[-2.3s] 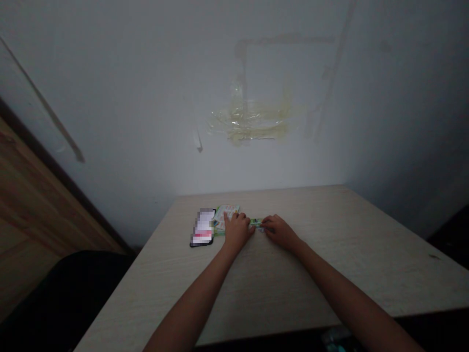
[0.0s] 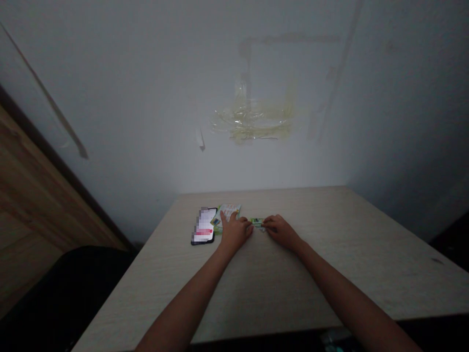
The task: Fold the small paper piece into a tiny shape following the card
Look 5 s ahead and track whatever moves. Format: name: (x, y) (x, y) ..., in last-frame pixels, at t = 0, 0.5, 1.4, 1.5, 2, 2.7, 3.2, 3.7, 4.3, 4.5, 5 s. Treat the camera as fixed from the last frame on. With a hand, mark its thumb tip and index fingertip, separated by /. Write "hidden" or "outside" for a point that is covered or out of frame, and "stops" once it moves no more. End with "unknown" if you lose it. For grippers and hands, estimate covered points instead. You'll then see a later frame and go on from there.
left hand: (253, 226)/(253, 225) (252, 227)/(253, 225) (254, 227)/(254, 226) (255, 227)/(253, 225) (260, 231)/(254, 225) (259, 233)/(258, 233) (258, 234)/(261, 233) (255, 230)/(258, 229) (251, 225)/(253, 224) stops

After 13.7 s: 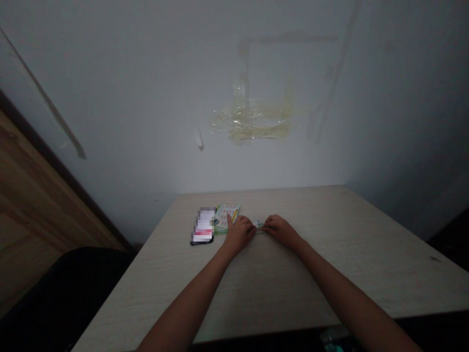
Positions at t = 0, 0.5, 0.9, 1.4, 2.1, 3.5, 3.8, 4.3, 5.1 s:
right hand: (263, 229)/(263, 231) (262, 226)/(261, 227) (262, 224)/(261, 225) (261, 224)/(262, 226) (262, 224)/(263, 225) (264, 222)/(265, 219) (265, 222)/(265, 217) (266, 224)/(266, 221) (264, 224)/(262, 222)

